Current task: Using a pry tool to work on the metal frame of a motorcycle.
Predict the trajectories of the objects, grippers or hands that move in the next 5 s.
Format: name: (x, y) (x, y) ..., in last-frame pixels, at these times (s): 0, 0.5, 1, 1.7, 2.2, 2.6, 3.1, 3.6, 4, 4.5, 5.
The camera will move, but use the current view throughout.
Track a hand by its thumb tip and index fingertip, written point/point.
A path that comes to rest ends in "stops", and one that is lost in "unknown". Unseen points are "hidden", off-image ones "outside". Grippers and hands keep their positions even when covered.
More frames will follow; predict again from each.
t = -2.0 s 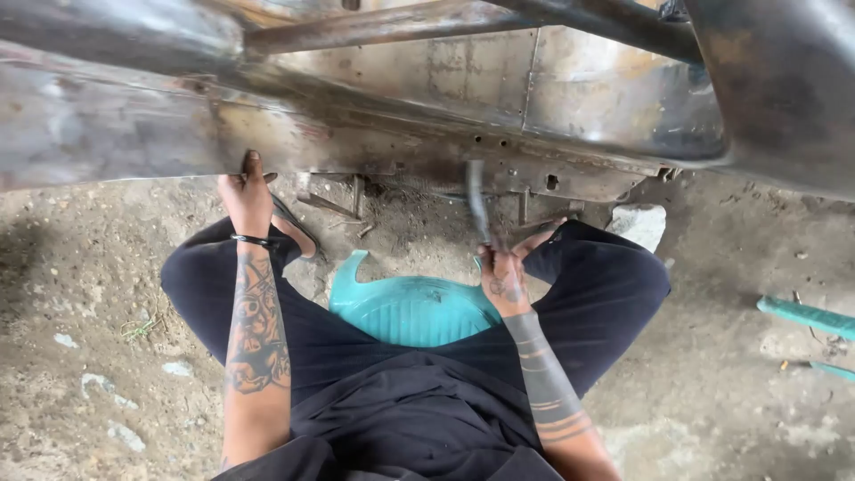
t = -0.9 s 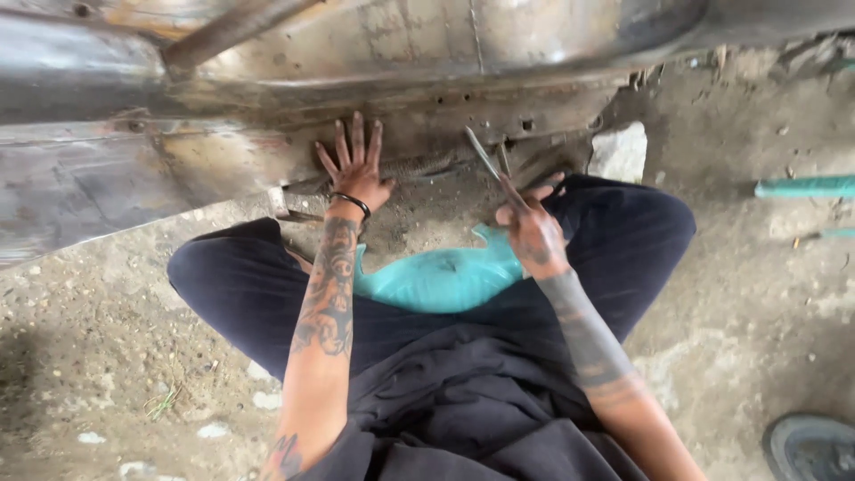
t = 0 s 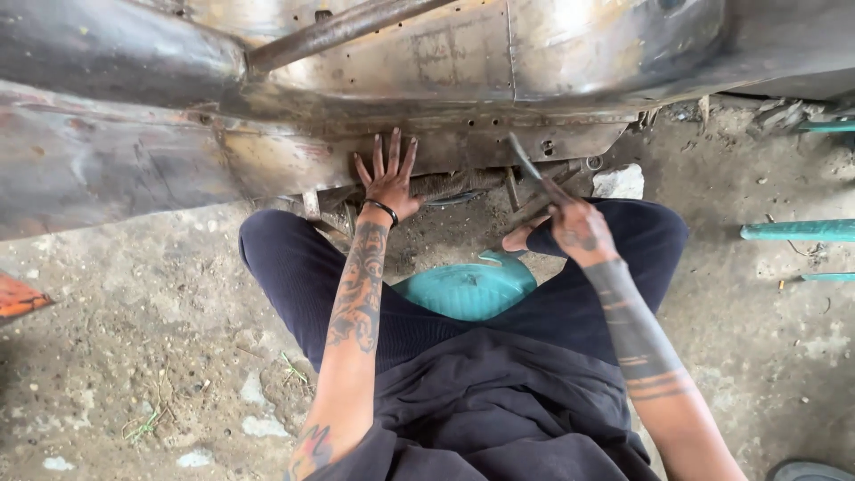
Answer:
wire brush with curved metal shaft and red handle: (538, 176) (516, 161) (521, 155) (584, 156) (565, 149) (533, 150) (635, 153) (632, 152) (563, 155) (644, 151) (706, 164)
right hand: (547, 205)/(541, 172) (548, 181)/(548, 161) (545, 167)/(553, 150) (598, 182)/(596, 169) (577, 169)/(581, 160) (544, 169)/(548, 159) (637, 173)/(645, 183) (628, 168)/(643, 168) (568, 165)/(580, 164) (651, 173)/(652, 184) (704, 183)/(710, 189)

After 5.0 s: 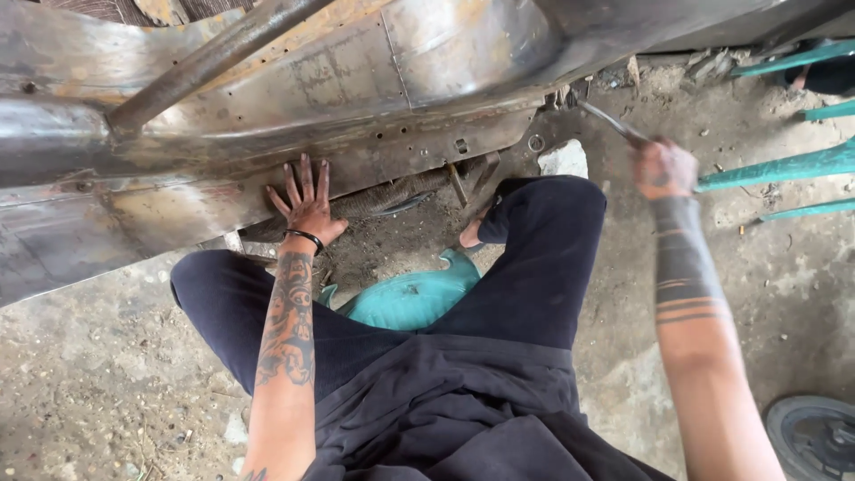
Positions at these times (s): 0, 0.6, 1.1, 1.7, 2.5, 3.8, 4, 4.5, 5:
wire brush with curved metal shaft and red handle: (624, 130) (460, 147) (588, 127) (544, 129) (499, 144) (473, 186) (499, 171) (495, 171) (506, 176)
left hand: (345, 220)/(325, 160) (342, 217)/(321, 160) (344, 220)/(324, 161) (344, 220)/(324, 161) (345, 219)/(322, 160) (340, 217)/(318, 160) (341, 218)/(319, 164) (349, 227)/(326, 185) (350, 225)/(328, 183)
right hand: (625, 149)/(634, 153) (482, 153)/(485, 147) (597, 149)/(602, 140) (558, 146)/(563, 149) (503, 160)/(520, 162) (487, 201)/(482, 201) (498, 189)/(496, 180) (485, 193)/(483, 193) (500, 195)/(501, 183)

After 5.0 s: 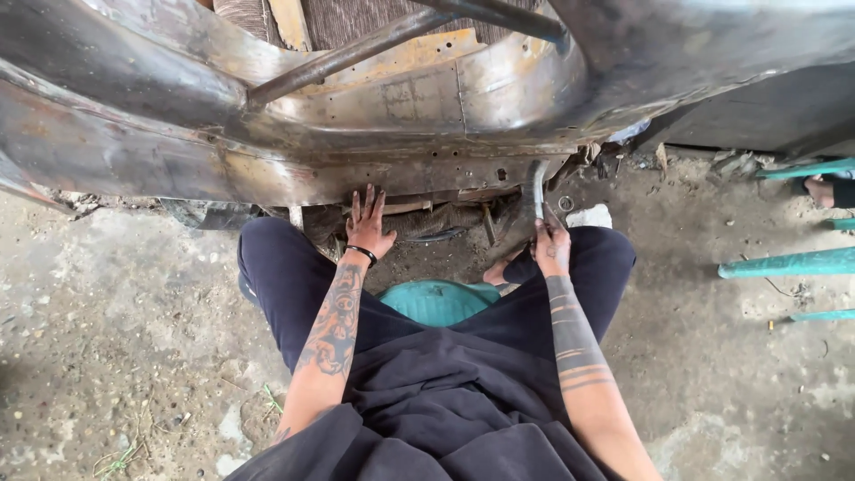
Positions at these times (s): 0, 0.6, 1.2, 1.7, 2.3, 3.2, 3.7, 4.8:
wire brush with curved metal shaft and red handle: (538, 207) (554, 193) (453, 189) (540, 172) (567, 170) (601, 176) (569, 168) (533, 165)
left hand: (394, 231)/(384, 191) (395, 236)/(383, 191) (402, 235)/(383, 190) (382, 224)/(347, 185) (391, 222)/(351, 186) stops
right hand: (531, 222)/(533, 214) (555, 212)/(556, 204) (458, 205)/(464, 198) (546, 183)/(562, 192) (570, 187)/(585, 189) (601, 194)/(606, 185) (572, 186)/(578, 180) (528, 164)/(524, 166)

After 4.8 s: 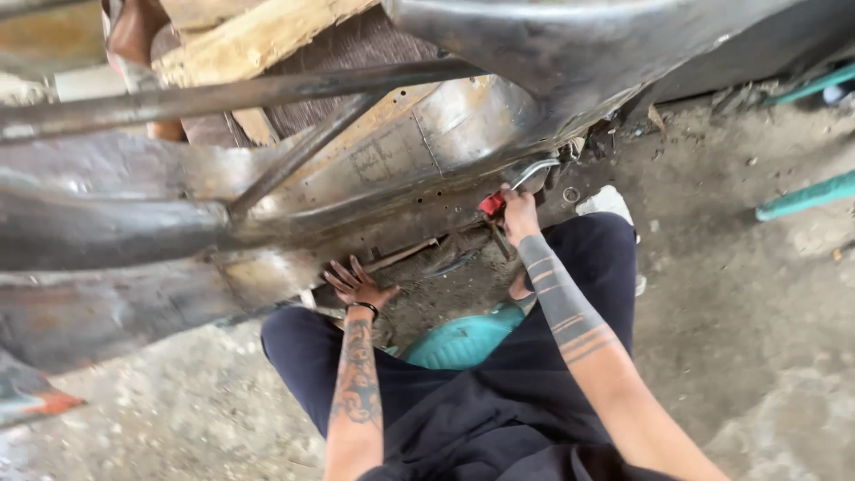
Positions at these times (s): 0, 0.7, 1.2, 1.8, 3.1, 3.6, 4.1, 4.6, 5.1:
wire brush with curved metal shaft and red handle: (518, 180) (510, 184) (554, 165) (527, 185) (554, 162) (510, 193) (532, 175) (534, 170) (509, 188)
left hand: (401, 286)/(349, 257) (401, 283)/(347, 261) (400, 285)/(349, 261) (394, 270)/(358, 241) (443, 176)/(423, 150) stops
right hand: (513, 181)/(509, 184) (498, 183)/(498, 189) (535, 168)/(543, 168) (515, 186)/(512, 188) (534, 166)/(542, 158) (509, 199)/(512, 195) (519, 175)/(522, 177) (512, 174)/(533, 173) (490, 192)/(512, 181)

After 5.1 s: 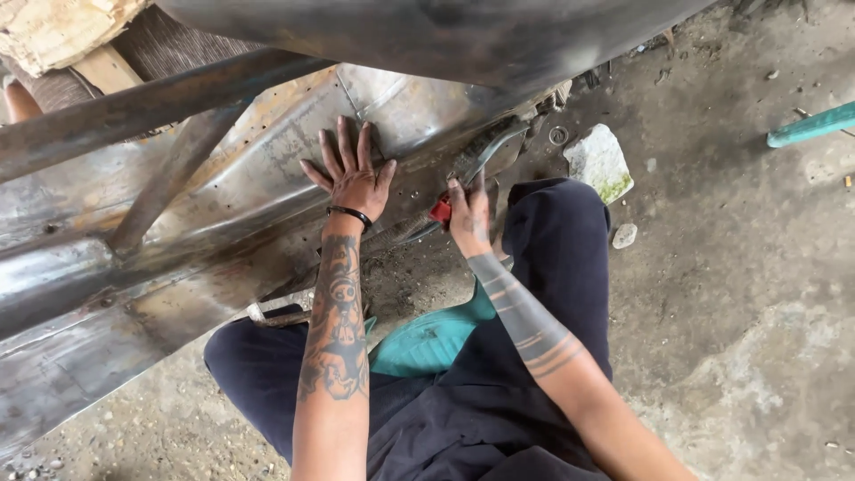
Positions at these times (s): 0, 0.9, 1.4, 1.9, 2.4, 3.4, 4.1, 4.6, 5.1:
wire brush with curved metal shaft and red handle: (478, 166) (520, 135) (514, 138) (505, 150) (520, 132) (501, 155) (514, 140) (504, 153) (487, 153)
right hand: (455, 174)/(481, 154) (500, 142)/(519, 140) (493, 140)/(515, 140) (490, 156)/(509, 146) (507, 140)/(521, 138) (485, 157)/(493, 146) (493, 142)/(511, 141) (486, 152)/(499, 144) (472, 157)/(483, 154)

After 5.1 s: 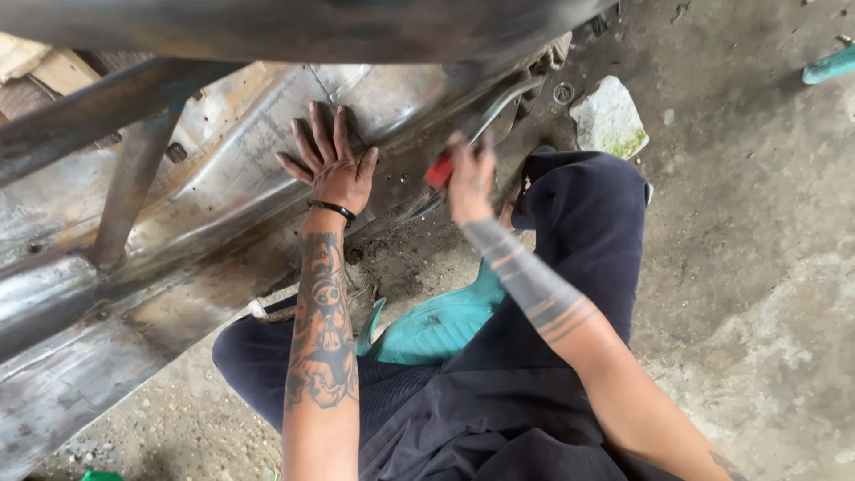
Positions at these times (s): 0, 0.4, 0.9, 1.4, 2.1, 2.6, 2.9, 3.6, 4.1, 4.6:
wire brush with curved metal shaft and red handle: (478, 131) (463, 150) (452, 160) (497, 120) (505, 115) (457, 146) (464, 145) (488, 119) (495, 119) (491, 113)
right hand: (461, 137)/(474, 131) (437, 166)/(446, 149) (438, 170)/(454, 148) (458, 138)/(473, 124) (458, 144)/(480, 131) (416, 169)/(420, 170) (434, 158)/(461, 125) (443, 141)/(448, 134) (451, 129)/(458, 128) (441, 135)/(443, 141)

